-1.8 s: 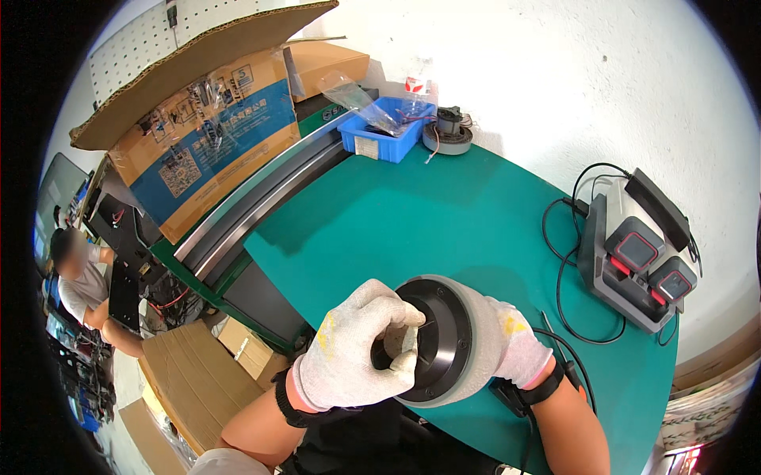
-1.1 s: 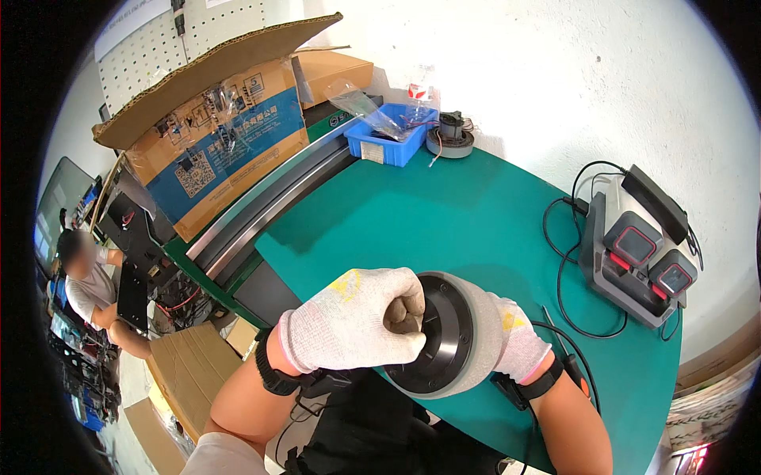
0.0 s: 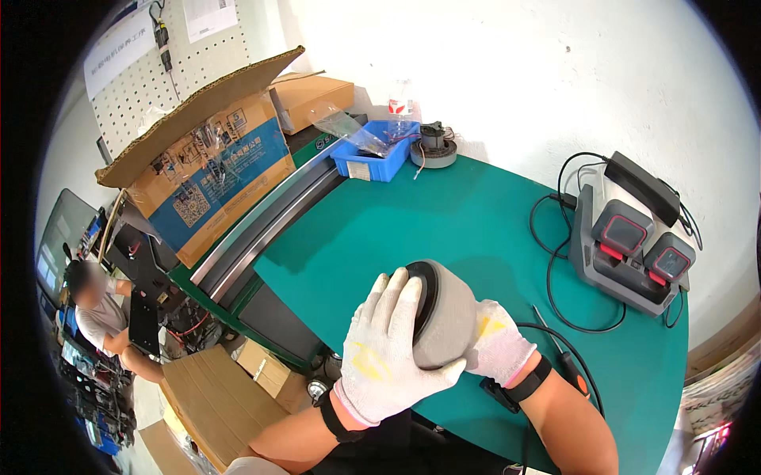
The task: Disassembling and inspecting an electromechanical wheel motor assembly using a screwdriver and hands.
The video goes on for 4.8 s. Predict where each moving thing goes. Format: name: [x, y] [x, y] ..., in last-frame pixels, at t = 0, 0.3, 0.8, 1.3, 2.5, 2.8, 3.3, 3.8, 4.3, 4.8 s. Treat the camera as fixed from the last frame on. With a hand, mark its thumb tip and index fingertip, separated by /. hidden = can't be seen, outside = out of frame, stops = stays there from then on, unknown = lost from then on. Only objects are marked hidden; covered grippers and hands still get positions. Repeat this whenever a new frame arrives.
smooth gray wheel motor with cable: [433, 313] [430, 287] [381, 288] [396, 267] [421, 229] [374, 263] [337, 290] [394, 209] [416, 193] [369, 234]
screwdriver with black and orange handle: [564, 354] [564, 354] [564, 354] [564, 354] [564, 354] [564, 354] [564, 354] [564, 354] [528, 348] [528, 347]
left hand: [457, 362]/[419, 281] [440, 323]/[407, 243] [391, 309]/[347, 251] [403, 292]/[387, 240] [495, 272]/[473, 275] [462, 309]/[432, 315] [432, 330]/[401, 339] [479, 226]/[458, 235] [491, 216]/[472, 225] [452, 283]/[451, 249]
right hand: [437, 338]/[435, 322] [439, 333]/[443, 319] [429, 331]/[457, 321] [445, 332]/[471, 318] [504, 296]/[528, 285] [503, 298]/[526, 288] [502, 294]/[524, 285] [515, 268]/[532, 266] [529, 343]/[550, 309] [536, 355]/[554, 312]

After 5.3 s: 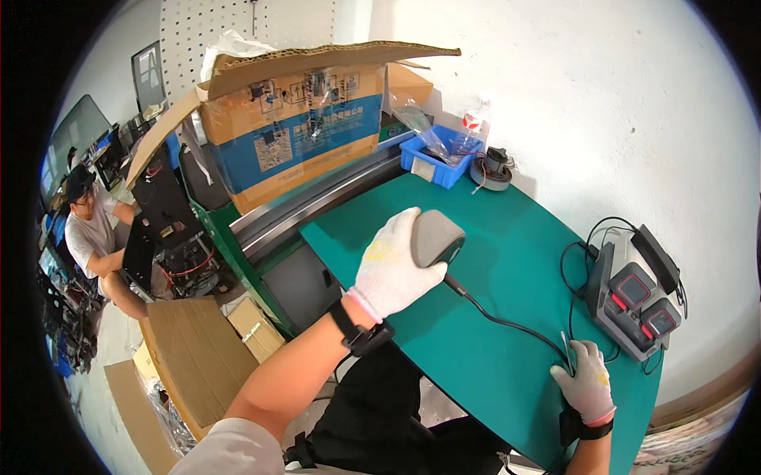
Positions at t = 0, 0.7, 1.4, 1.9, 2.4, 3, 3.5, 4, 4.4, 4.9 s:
smooth gray wheel motor with cable: [435, 241] [403, 250] [438, 269] [421, 283] [423, 285] [426, 272] [423, 274] [420, 279] [415, 276] [396, 279]
screwdriver with black and orange handle: [571, 361] [587, 371] [592, 377] stops
left hand: [439, 265]/[412, 208] [409, 279]/[374, 220] [426, 302]/[373, 246] [431, 318]/[379, 266] [418, 267]/[419, 243] [437, 341]/[429, 306] [420, 396]/[419, 397] [424, 370]/[428, 375] [440, 413]/[449, 403] [403, 422]/[419, 414]
right hand: [557, 373]/[575, 343] [589, 380]/[593, 370] [530, 349]/[532, 342] [549, 399]/[537, 412] [543, 356]/[535, 390] [540, 284]/[519, 283] [497, 370]/[513, 329] [367, 456]/[366, 446] [575, 442]/[586, 430] [475, 413]/[501, 377]

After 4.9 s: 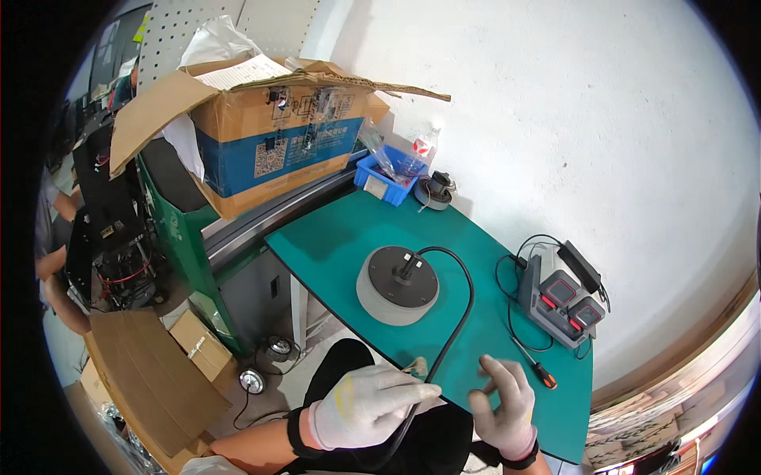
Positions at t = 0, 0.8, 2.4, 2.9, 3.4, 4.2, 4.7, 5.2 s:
left hand: [416, 404]/[432, 392] [333, 317]/[324, 319] [380, 253]/[385, 242] [370, 251]/[380, 245] [362, 323]/[362, 290] [332, 313]/[338, 313] [339, 267]/[343, 269] [384, 260]/[380, 233]
right hand: [465, 389]/[478, 358] [392, 353]/[406, 344] [441, 358]/[431, 347] [429, 356]/[420, 342] [411, 358]/[401, 338] [411, 311]/[420, 302] [415, 304]/[422, 299] [413, 305]/[420, 299]

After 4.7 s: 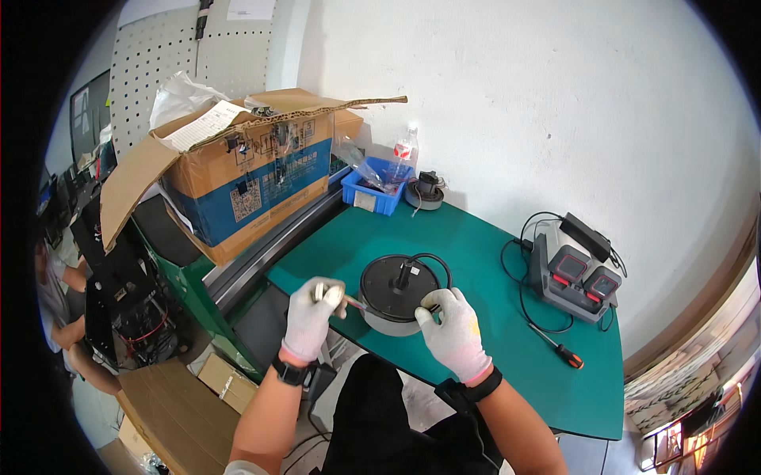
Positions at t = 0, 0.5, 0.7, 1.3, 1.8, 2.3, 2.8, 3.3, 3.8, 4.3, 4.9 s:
left hand: [339, 289]/[345, 290] [383, 273]/[376, 247] [381, 283]/[379, 268] [399, 298]/[399, 292] [402, 276]/[398, 261] [412, 264]/[401, 246] [401, 245]/[414, 238] [369, 213]/[375, 205] [322, 219]/[324, 212] [370, 271]/[362, 251] [357, 288]/[357, 259]
right hand: [422, 312]/[428, 305] [420, 313]/[426, 305] [417, 313]/[425, 303] [414, 315]/[422, 303] [421, 314]/[426, 302] [417, 317]/[420, 307] [429, 297]/[432, 289] [434, 291]/[430, 284] [447, 293]/[444, 288] [438, 293]/[435, 277] [433, 290]/[429, 274]

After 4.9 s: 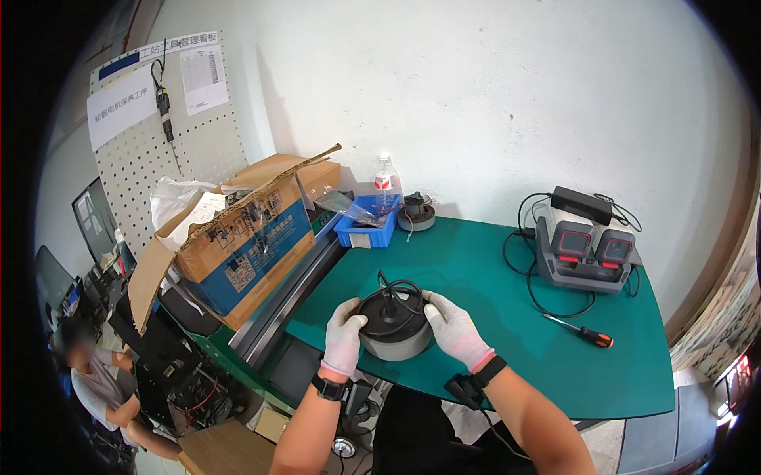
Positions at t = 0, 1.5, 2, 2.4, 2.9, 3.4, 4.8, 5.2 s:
smooth gray wheel motor with cable: [395, 323] [383, 327] [391, 319] [392, 320] [390, 323] [394, 324] [390, 333] [327, 430]
left hand: [360, 324]/[356, 297] [361, 331]/[367, 317] [389, 346]/[387, 327] [392, 351]/[388, 341] [381, 347]/[370, 333] [399, 298]/[393, 286] [365, 327]/[360, 326] [294, 432]/[286, 424]
right hand: [429, 308]/[425, 293] [391, 356]/[416, 287] [402, 354]/[422, 284] [401, 352]/[423, 284] [405, 353]/[440, 294] [429, 381]/[444, 339] [443, 391]/[446, 358] [449, 392]/[448, 359]

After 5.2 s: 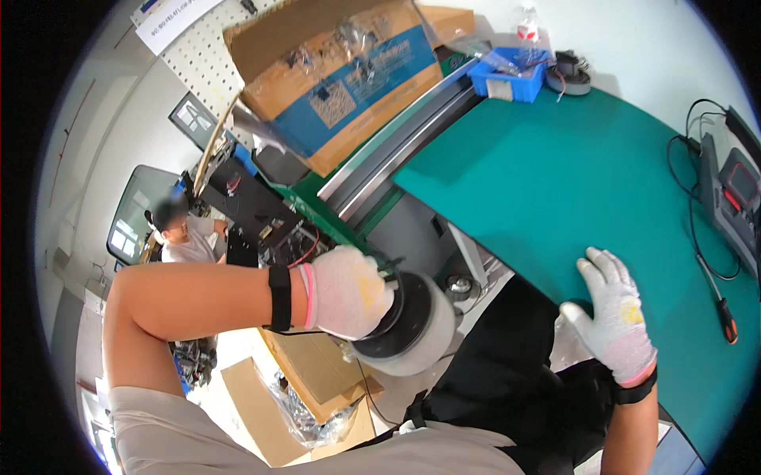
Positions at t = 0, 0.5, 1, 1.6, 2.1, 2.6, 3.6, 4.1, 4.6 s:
smooth gray wheel motor with cable: [404, 323] [391, 339] [372, 302] stops
treaded wheel motor with silver hub: [432, 325] [432, 325] [432, 325] hidden hidden hidden [556, 296] [622, 290] [609, 279]
left hand: [371, 309]/[364, 297] [374, 346]/[369, 344] [365, 304]/[358, 297] [421, 321]/[415, 319] [436, 333]/[432, 338] [415, 348]/[413, 358] [542, 314]/[521, 331] [627, 288]/[605, 308] [608, 263]/[594, 280]
right hand: [572, 308]/[587, 263] [565, 310]/[593, 268] [572, 358]/[597, 272] [572, 330]/[597, 274] [578, 315]/[598, 266] [561, 315]/[584, 261] [537, 388]/[655, 321] [645, 345]/[679, 315] [667, 322]/[673, 300]

